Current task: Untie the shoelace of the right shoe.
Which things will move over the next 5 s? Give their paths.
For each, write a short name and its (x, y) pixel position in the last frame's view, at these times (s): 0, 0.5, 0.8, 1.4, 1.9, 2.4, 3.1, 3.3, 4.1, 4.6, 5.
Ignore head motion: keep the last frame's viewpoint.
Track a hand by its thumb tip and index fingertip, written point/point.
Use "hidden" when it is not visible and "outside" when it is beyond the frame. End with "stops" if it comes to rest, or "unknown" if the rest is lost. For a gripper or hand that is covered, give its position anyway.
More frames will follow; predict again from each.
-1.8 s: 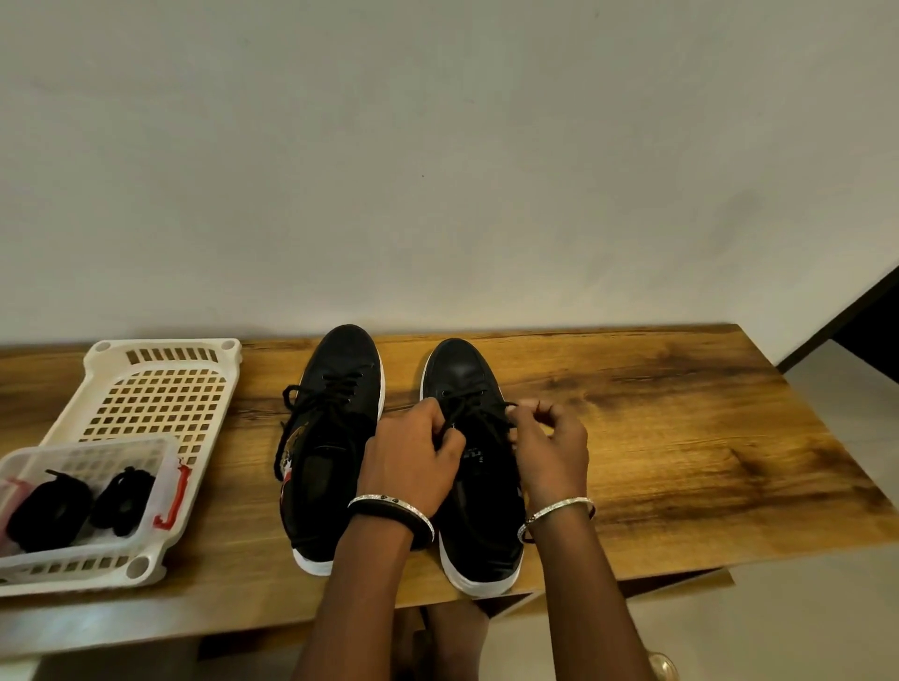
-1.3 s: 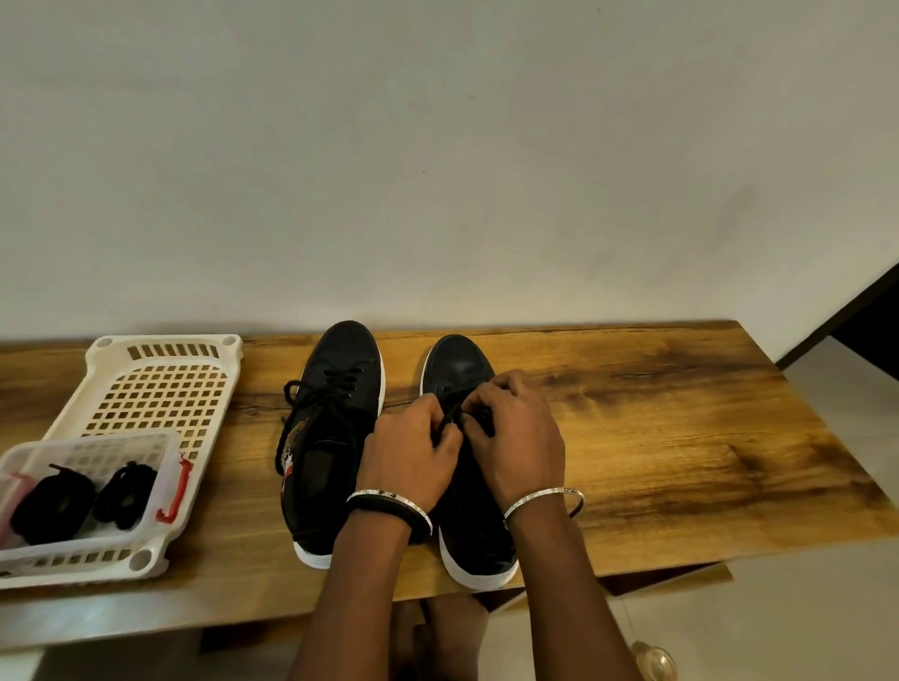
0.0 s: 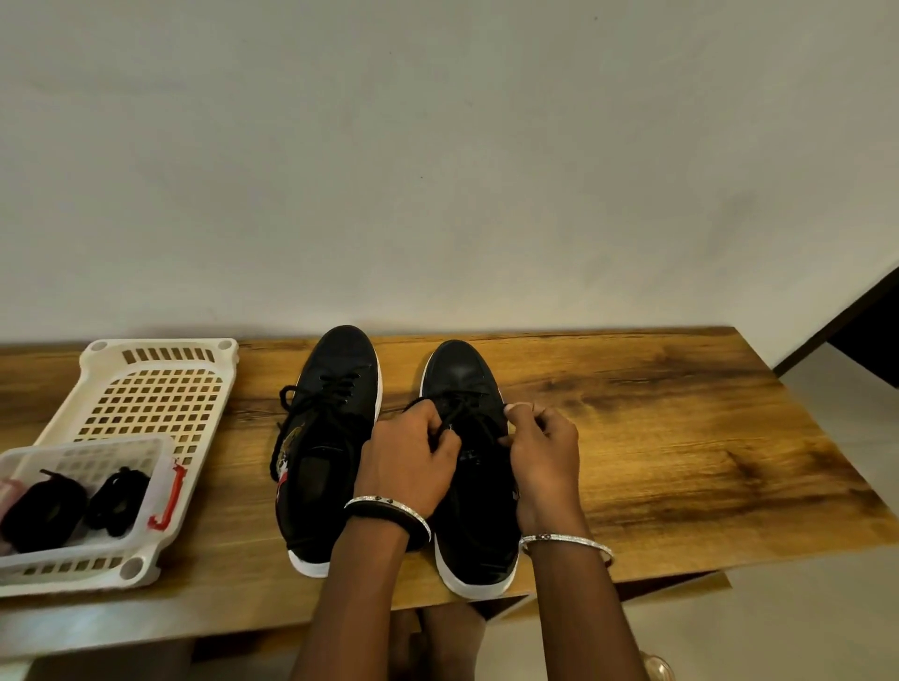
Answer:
black shoelace: (465, 413) (454, 410) (468, 408) (460, 406) (465, 415) (487, 409) (476, 414) (469, 413) (475, 418) (460, 418) (484, 414)
left hand: (449, 426)/(438, 441) (450, 425)/(440, 440) (449, 426)/(439, 441) (450, 425)/(441, 439) (453, 426)/(444, 440) (451, 425)/(441, 442) (446, 422)/(449, 402) (459, 423)/(456, 406) (459, 422)/(451, 422) stops
right hand: (508, 409)/(500, 412) (468, 413)/(464, 409) (522, 414)/(519, 417) (488, 401)/(487, 404) (463, 422)/(463, 402) (543, 415)/(557, 409) (502, 424)/(496, 411) (474, 420)/(468, 392) (494, 414)/(501, 405) (473, 407)/(471, 404) (497, 409)/(519, 385)

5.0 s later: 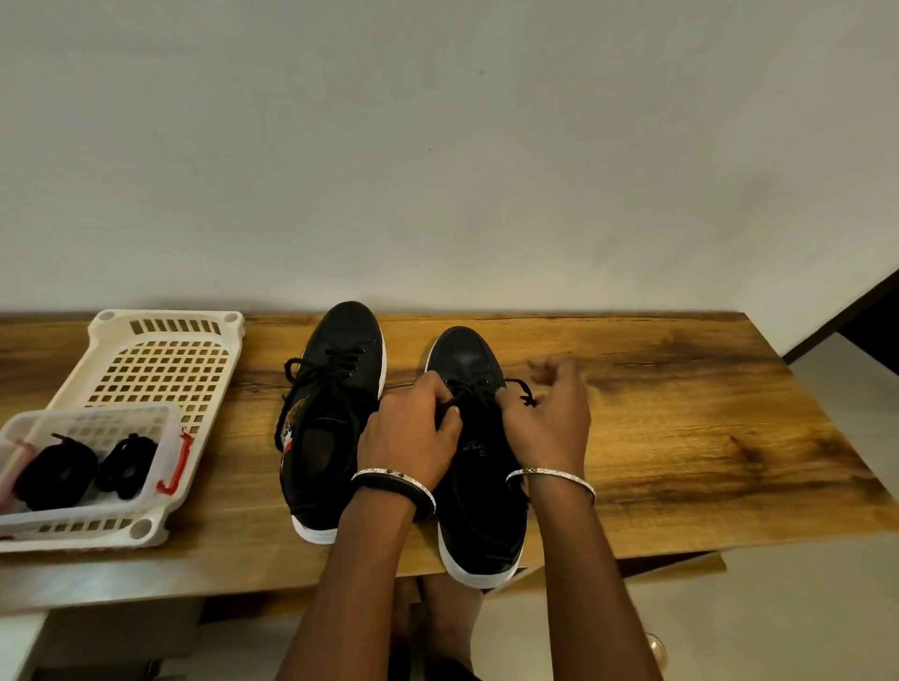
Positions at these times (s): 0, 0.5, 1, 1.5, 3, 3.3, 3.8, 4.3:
black shoelace: (485, 392) (475, 392) (466, 397) (489, 387) (491, 386) (512, 402) (464, 398) (496, 403)
right hand: (499, 387)/(521, 363) (491, 368)/(489, 372) (469, 406)/(468, 382) (523, 382)/(531, 370) (527, 356)/(508, 361) (569, 371)/(570, 371) (472, 392)/(469, 385) (537, 388)/(562, 377)

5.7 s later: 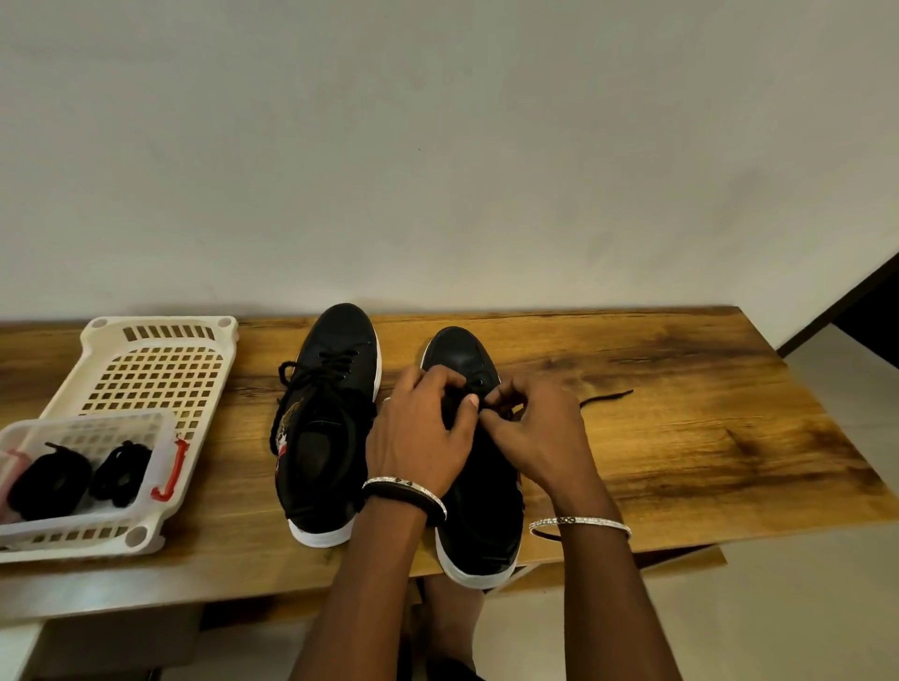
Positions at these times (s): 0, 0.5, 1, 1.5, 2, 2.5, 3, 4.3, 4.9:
left hand: (469, 389)/(461, 379) (475, 402)/(472, 381) (445, 380)/(447, 384) (477, 391)/(480, 374) (477, 394)/(474, 394) (433, 363)/(442, 361) (475, 385)/(476, 392) (441, 378)/(442, 346) (467, 389)/(468, 393)
right hand: (477, 411)/(484, 404) (489, 408)/(486, 405) (499, 407)/(498, 414) (502, 404)/(498, 417) (498, 405)/(499, 416) stops

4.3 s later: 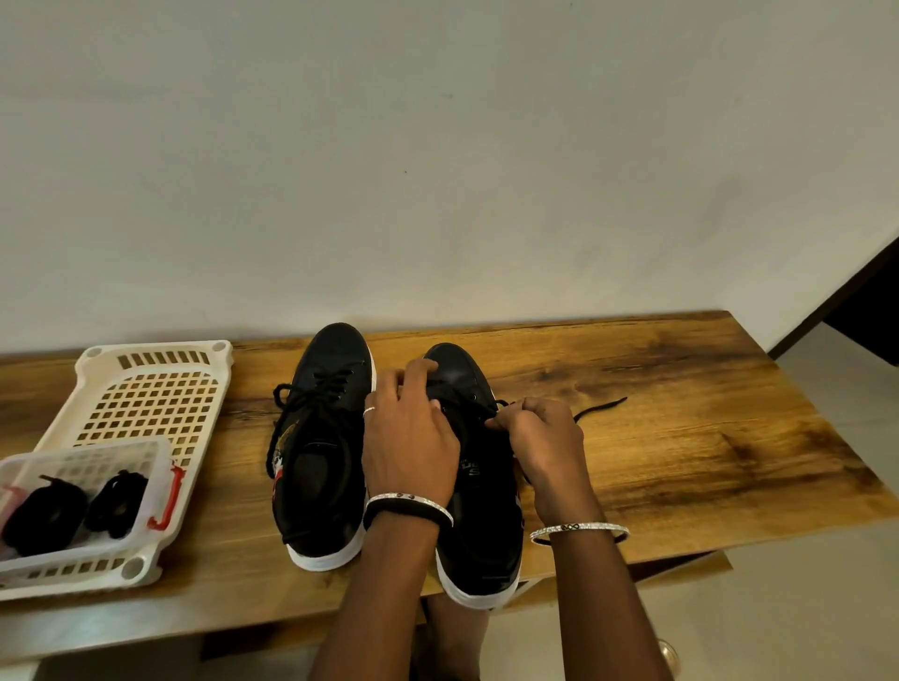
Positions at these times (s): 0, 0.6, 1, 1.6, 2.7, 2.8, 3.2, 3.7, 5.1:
left hand: (433, 396)/(433, 364) (459, 405)/(461, 409) (443, 382)/(443, 381) (410, 367)/(427, 374) (476, 416)/(470, 397) (474, 420)/(470, 396) (463, 418)/(460, 420) (452, 408)/(454, 389) (452, 402)/(455, 408)

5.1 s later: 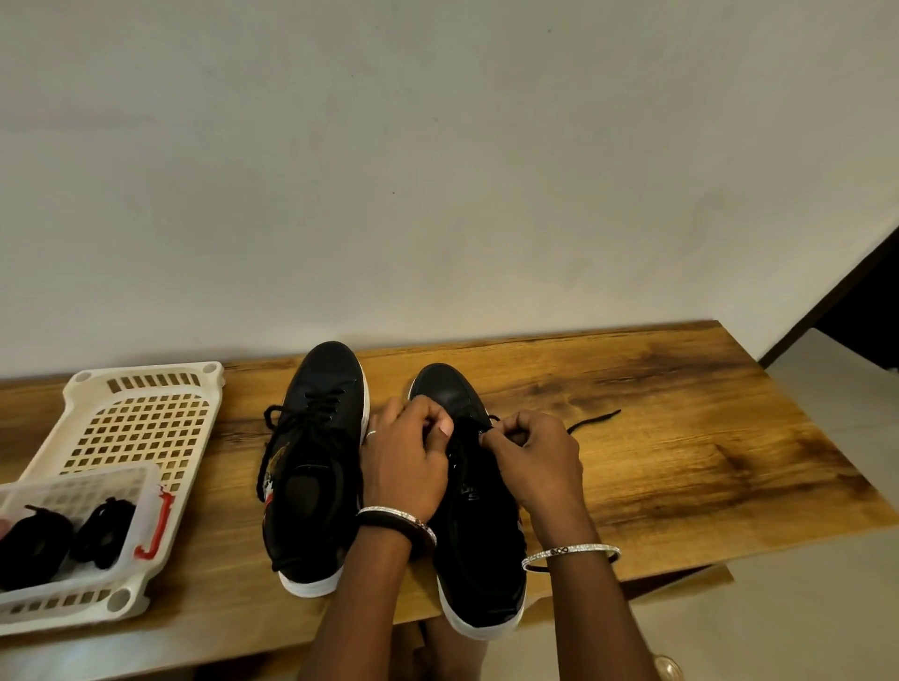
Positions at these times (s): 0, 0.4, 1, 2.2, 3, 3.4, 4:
black shoelace: (461, 431) (446, 436) (447, 423) (440, 439) (449, 437) (435, 435) (454, 429)
left hand: (444, 418)/(448, 425) (410, 396)/(419, 409) (433, 398)/(445, 407) (428, 396)/(428, 406) (465, 451)/(440, 447) (432, 435)/(434, 435) (432, 436)/(431, 428)
right hand: (488, 431)/(487, 438) (490, 431)/(491, 438) (492, 431)/(491, 437) (491, 430)/(490, 436) (471, 417)/(453, 407) (453, 432)/(441, 410) (500, 412)/(497, 419)

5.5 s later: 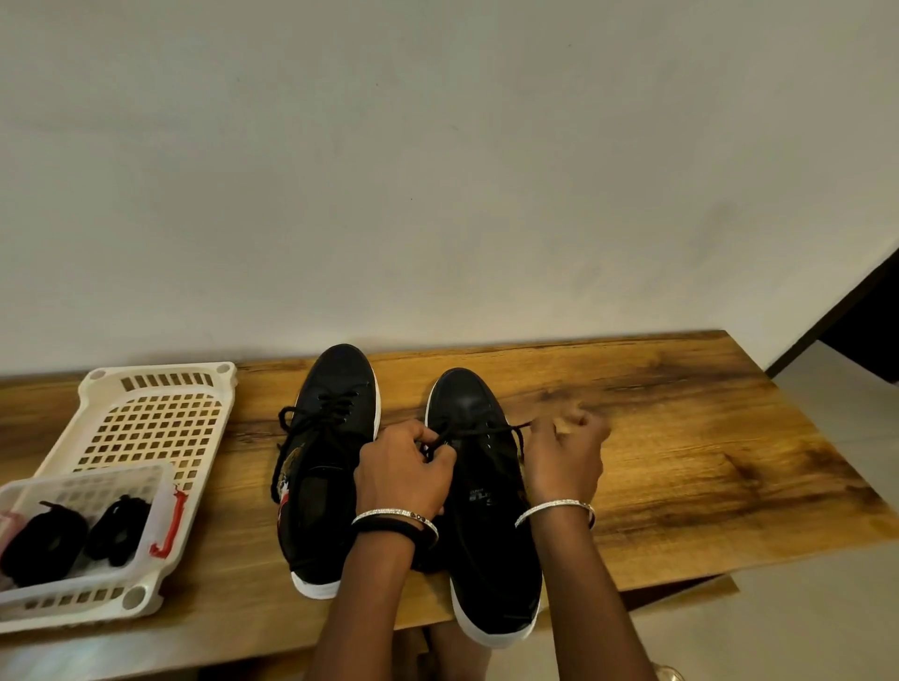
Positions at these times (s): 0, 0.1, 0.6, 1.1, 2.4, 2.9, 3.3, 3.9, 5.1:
black shoelace: (475, 434) (462, 437) (491, 426) (456, 438) (486, 429) (474, 430) (493, 431) (459, 441) (414, 495)
left hand: (445, 438)/(445, 436) (444, 438)/(444, 436) (445, 438)/(445, 437) (444, 438)/(444, 435) (445, 438)/(444, 439) (437, 438)/(438, 445) (444, 435)/(441, 442) (445, 424)/(441, 426) (388, 379)/(400, 395)
right hand: (542, 421)/(561, 414) (496, 414)/(516, 381) (552, 412)/(550, 410) (463, 422)/(464, 425) (530, 415)/(537, 403) (518, 402)/(513, 409) (536, 421)/(554, 402) (473, 439)/(484, 434) (449, 453)/(461, 444)

